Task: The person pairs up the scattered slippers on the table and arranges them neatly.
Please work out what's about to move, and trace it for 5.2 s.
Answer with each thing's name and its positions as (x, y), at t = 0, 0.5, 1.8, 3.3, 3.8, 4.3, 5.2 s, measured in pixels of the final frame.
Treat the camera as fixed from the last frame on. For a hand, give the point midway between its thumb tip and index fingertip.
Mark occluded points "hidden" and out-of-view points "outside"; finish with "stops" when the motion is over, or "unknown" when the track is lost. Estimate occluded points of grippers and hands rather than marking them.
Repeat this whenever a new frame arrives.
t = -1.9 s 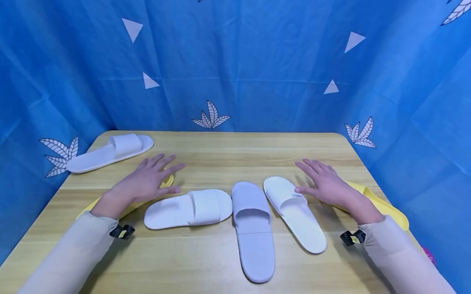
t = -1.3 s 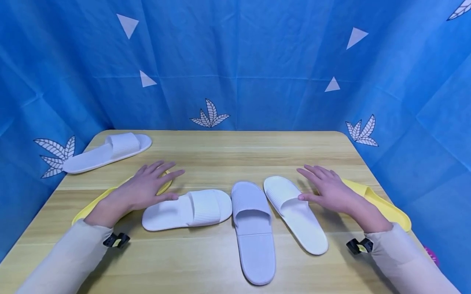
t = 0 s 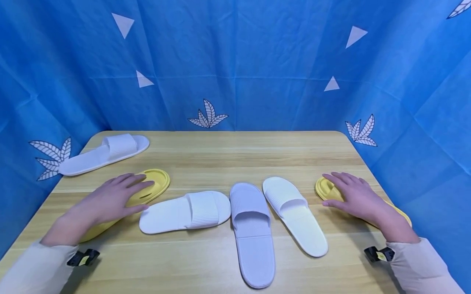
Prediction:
yellow slipper: (127, 203) (127, 203) (127, 203) (124, 202) (126, 200) (135, 194) (152, 183)
yellow slipper: (362, 203) (362, 203) (362, 203) (351, 208) (349, 208) (344, 206) (332, 197)
left hand: (147, 196) (142, 197) (134, 199) (134, 199) (138, 195) (146, 188) (165, 179)
right hand: (322, 189) (332, 191) (342, 200) (341, 201) (337, 199) (330, 195) (318, 186)

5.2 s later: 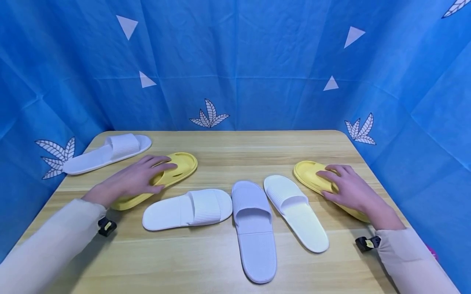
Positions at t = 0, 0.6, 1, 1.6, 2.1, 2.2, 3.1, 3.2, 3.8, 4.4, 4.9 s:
yellow slipper: (156, 180) (171, 175) (180, 172) (191, 169) (195, 169) (196, 169) (204, 166) (206, 165) (217, 162) (227, 160) (235, 159)
yellow slipper: (331, 190) (325, 187) (321, 184) (318, 182) (317, 182) (316, 182) (313, 179) (312, 179) (305, 175) (298, 167) (295, 165)
left hand: (167, 177) (181, 173) (190, 171) (201, 169) (204, 168) (204, 168) (214, 164) (216, 163) (228, 159) (238, 157) (246, 155)
right hand: (318, 183) (312, 179) (308, 176) (305, 175) (304, 174) (304, 174) (300, 171) (299, 171) (292, 166) (284, 158) (282, 155)

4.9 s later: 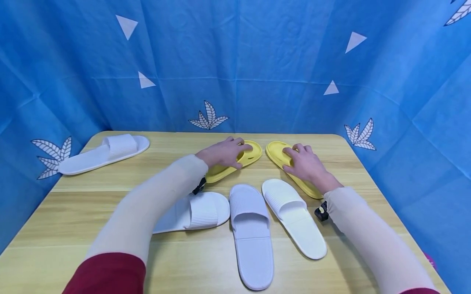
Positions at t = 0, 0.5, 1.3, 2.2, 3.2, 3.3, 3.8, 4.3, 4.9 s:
yellow slipper: (233, 162) (240, 161) (242, 162) (251, 162) (258, 160) (261, 161) (268, 166) stops
left hand: (245, 158) (253, 155) (253, 154) (262, 150) (267, 148) (268, 149) (271, 153) (272, 156) (268, 156)
right hand: (281, 158) (280, 156) (286, 157) (284, 156) (286, 154) (286, 154) (288, 155) (291, 157) (292, 158)

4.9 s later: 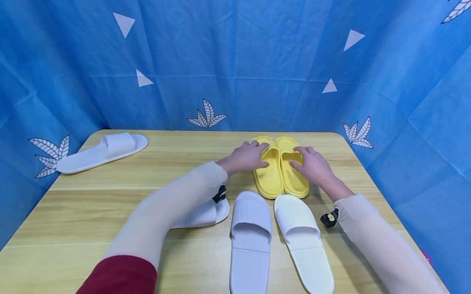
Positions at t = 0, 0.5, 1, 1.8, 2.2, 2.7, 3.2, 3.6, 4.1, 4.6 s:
left hand: (266, 155) (260, 160) (250, 164) (230, 174) (221, 180) (211, 190) (206, 201) (203, 210) unknown
right hand: (290, 156) (289, 160) (283, 164) (279, 175) (277, 181) (277, 194) (277, 210) (278, 223) (281, 227) (282, 226)

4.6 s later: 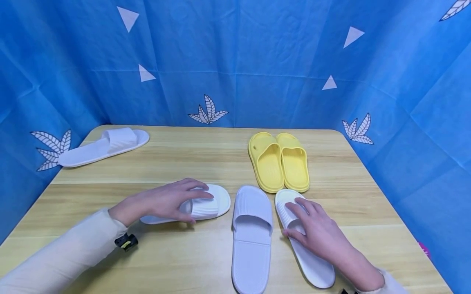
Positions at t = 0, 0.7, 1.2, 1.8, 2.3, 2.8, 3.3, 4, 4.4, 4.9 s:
white slipper: (185, 205) (184, 205) (183, 205) (183, 204) (183, 199) (184, 195) (186, 190) (188, 182) (188, 177) (190, 173)
white slipper: (304, 237) (304, 237) (305, 238) (306, 233) (297, 222) (286, 210) (278, 200) (266, 186) (258, 179) (251, 174)
left hand: (201, 210) (200, 213) (199, 212) (199, 209) (198, 202) (200, 195) (201, 187) (202, 177) (203, 170) (204, 163)
right hand: (283, 220) (281, 219) (283, 220) (285, 218) (277, 208) (266, 198) (257, 189) (245, 175) (238, 168) (232, 163)

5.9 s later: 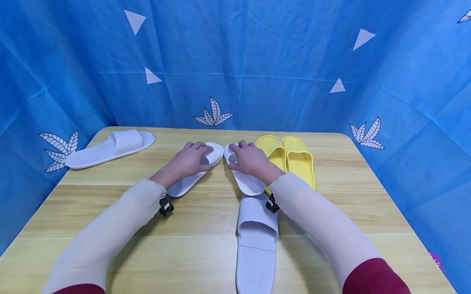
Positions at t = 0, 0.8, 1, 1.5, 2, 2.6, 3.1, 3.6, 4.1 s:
yellow slipper: (274, 158) (274, 158) (274, 158) (274, 158) (274, 158) (274, 158) (274, 158) (274, 158) (284, 169)
white slipper: (196, 170) (201, 165) (204, 166) (208, 166) (212, 164) (213, 162) (214, 162) (217, 162) (223, 163)
left hand: (210, 158) (215, 151) (216, 150) (217, 149) (218, 147) (220, 144) (221, 144) (224, 144) (229, 145)
right hand: (226, 157) (226, 152) (225, 152) (226, 155) (228, 151) (233, 146) (232, 148) (235, 149) (239, 149)

